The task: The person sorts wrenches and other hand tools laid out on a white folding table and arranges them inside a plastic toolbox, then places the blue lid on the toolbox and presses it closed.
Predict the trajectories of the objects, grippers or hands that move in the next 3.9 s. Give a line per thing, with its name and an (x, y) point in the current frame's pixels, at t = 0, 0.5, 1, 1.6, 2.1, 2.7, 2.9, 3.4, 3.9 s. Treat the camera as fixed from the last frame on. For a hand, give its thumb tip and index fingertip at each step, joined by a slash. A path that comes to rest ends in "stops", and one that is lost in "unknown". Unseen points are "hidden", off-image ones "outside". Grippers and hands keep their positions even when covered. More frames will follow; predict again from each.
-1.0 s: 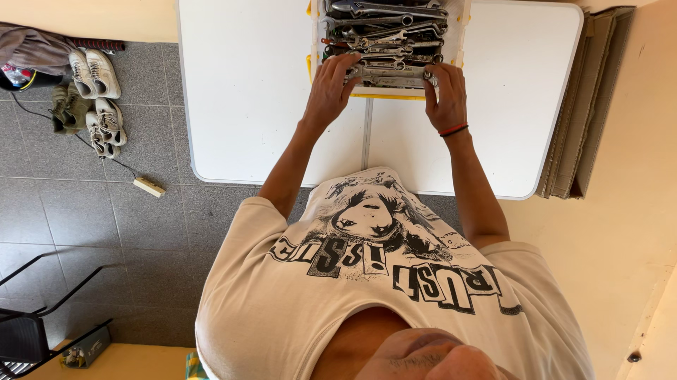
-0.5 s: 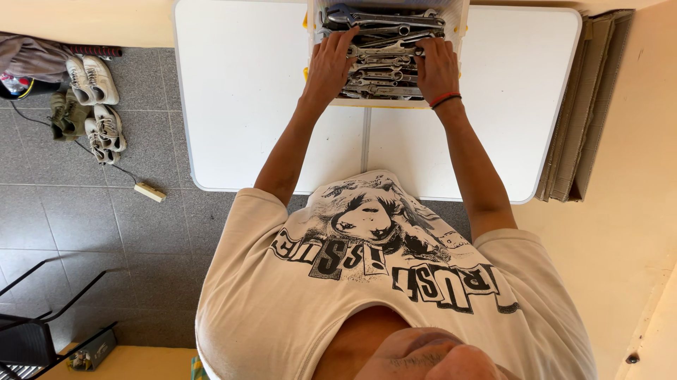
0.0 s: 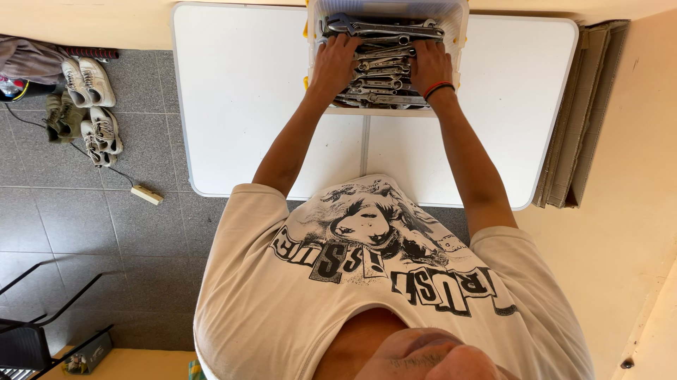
blue toolbox lid with yellow latches: hidden outside outside (397, 31) (393, 63) (386, 57) (386, 54) (385, 53) (385, 60)
left hand: (353, 63)/(357, 43) outside outside (292, 42)/(302, 50) (319, 88)/(307, 73) (318, 63)/(298, 48) (317, 64)/(303, 51) (315, 62)/(308, 53) (293, 54)/(270, 27)
right hand: (414, 60)/(416, 49) outside outside (484, 63)/(497, 52) (465, 97)/(473, 88) (459, 69)/(468, 55) (460, 68)/(467, 55) (460, 68)/(464, 55) (520, 60)/(541, 39)

